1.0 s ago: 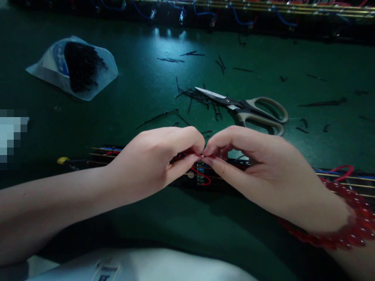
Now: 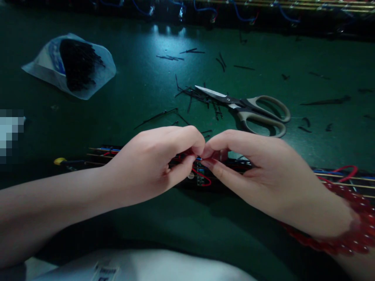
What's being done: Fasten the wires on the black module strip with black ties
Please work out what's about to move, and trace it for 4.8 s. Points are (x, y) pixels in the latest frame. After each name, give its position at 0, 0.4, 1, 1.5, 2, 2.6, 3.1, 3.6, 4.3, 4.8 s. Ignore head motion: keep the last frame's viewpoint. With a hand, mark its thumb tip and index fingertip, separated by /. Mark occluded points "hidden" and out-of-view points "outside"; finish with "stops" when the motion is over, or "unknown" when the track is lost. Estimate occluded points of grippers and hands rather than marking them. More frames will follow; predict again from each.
left hand: (186, 151)/(198, 159) (191, 152)/(197, 160) (185, 150)/(190, 161) (188, 151)/(195, 157) (187, 147)/(197, 157) (187, 150)/(196, 159) (188, 153)/(195, 156) (190, 149)/(197, 158) stops
right hand: (212, 157)/(204, 163) (212, 157)/(204, 162) (211, 156)/(202, 162) (209, 157)/(203, 162) (207, 157)/(200, 161) (210, 157)/(201, 162) (209, 159)/(209, 170) (209, 159)/(208, 169) (209, 156)/(208, 167) (207, 158)/(204, 164)

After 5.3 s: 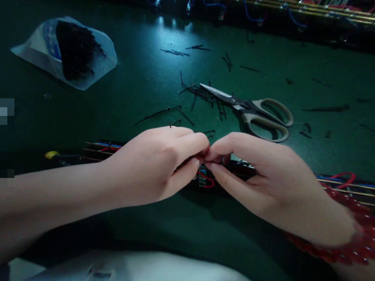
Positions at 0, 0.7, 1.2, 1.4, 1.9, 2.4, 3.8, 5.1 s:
left hand: (194, 153)/(197, 163) (196, 150)/(201, 159) (197, 150)/(201, 157) (197, 149)/(201, 155) (196, 149)/(203, 155) (196, 150)/(207, 156) (185, 143)/(200, 153) (204, 138)/(200, 123)
right hand: (212, 159)/(207, 165) (214, 157)/(209, 163) (212, 157)/(207, 161) (210, 156)/(209, 161) (213, 151)/(208, 158) (218, 150)/(213, 160) (208, 154)/(204, 160) (193, 170)/(193, 152)

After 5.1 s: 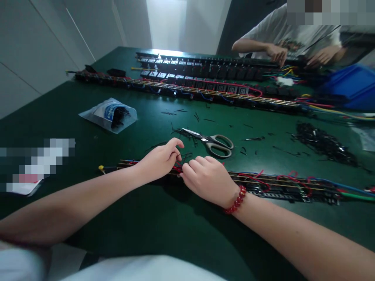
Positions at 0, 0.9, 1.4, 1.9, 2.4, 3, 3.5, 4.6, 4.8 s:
black cable tie: hidden hidden hidden (193, 151) (198, 165) (197, 168) hidden (196, 178) (193, 179)
right hand: (181, 178)/(180, 166) (195, 182)/(196, 169) (199, 182)/(195, 168) (202, 163)/(198, 165) (201, 163)/(197, 170) (201, 165)/(200, 170) (198, 158)/(201, 161) (203, 177)/(199, 183) (202, 177)/(197, 184)

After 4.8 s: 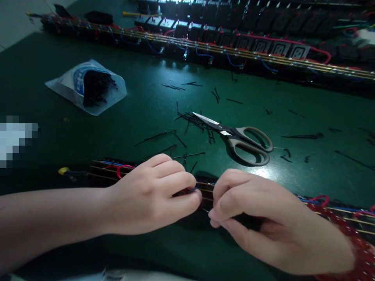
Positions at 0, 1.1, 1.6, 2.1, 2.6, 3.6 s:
black cable tie: (206, 211) (222, 195) (222, 182) (221, 174) stops
left hand: (192, 194)/(191, 197) (193, 190)/(181, 192) (193, 189)/(194, 184) (187, 184)/(185, 189) stops
right hand: (222, 209)/(214, 227) (210, 193)/(207, 196) (222, 172)/(229, 174) stops

